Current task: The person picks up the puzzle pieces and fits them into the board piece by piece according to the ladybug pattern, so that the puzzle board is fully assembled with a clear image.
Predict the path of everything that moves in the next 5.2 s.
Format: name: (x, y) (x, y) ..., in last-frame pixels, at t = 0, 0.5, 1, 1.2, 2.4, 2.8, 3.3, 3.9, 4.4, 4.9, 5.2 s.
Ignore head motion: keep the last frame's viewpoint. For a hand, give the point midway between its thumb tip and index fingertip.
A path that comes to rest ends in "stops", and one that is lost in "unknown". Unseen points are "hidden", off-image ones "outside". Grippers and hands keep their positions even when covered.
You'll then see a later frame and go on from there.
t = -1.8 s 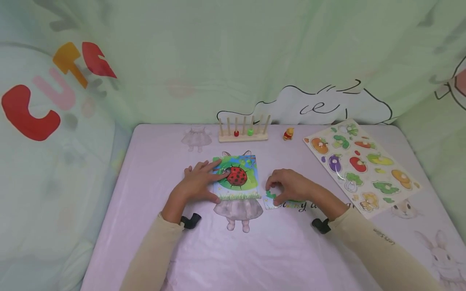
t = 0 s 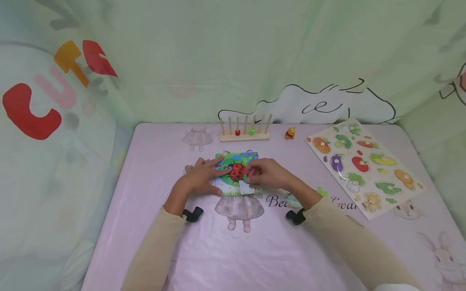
dark green puzzle piece: (246, 185) (236, 184) (231, 183) (229, 183) (227, 181) (226, 183) stops
left hand: (237, 182) (237, 181) (237, 182) (237, 182) (232, 174) stops
right hand: (257, 178) (248, 179) (245, 179) (243, 179) (242, 181) (241, 184) (236, 175) stops

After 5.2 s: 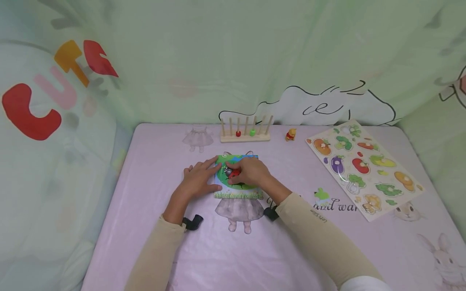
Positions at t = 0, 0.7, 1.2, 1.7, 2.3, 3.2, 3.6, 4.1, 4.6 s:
green puzzle piece with ladybug legs: (300, 201) (300, 201) (300, 201) (300, 201) (300, 201) (293, 201) (293, 201) (292, 196) (277, 193)
right hand: (237, 173) (238, 172) (242, 175) (270, 179) (291, 191) (301, 200) (300, 201) (299, 198) (284, 190)

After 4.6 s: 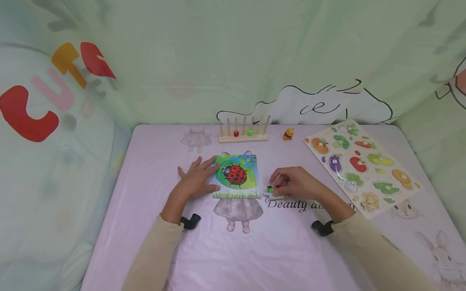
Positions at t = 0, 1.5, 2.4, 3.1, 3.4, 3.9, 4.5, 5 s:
green puzzle piece with ladybug legs: (275, 192) (238, 186) stops
right hand: (282, 189) (252, 183) (253, 183) (253, 182) (252, 180) (251, 178) stops

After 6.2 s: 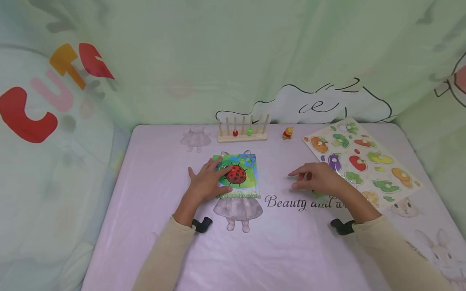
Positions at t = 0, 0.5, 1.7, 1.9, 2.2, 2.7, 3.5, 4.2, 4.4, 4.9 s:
light green puzzle piece: (318, 196) (320, 196) (320, 194) (319, 195) (311, 193) (283, 183) (254, 183) (249, 185) stops
right hand: (302, 182) (320, 185) (326, 190) (327, 190) (319, 187) (291, 175) (267, 176) (261, 179) stops

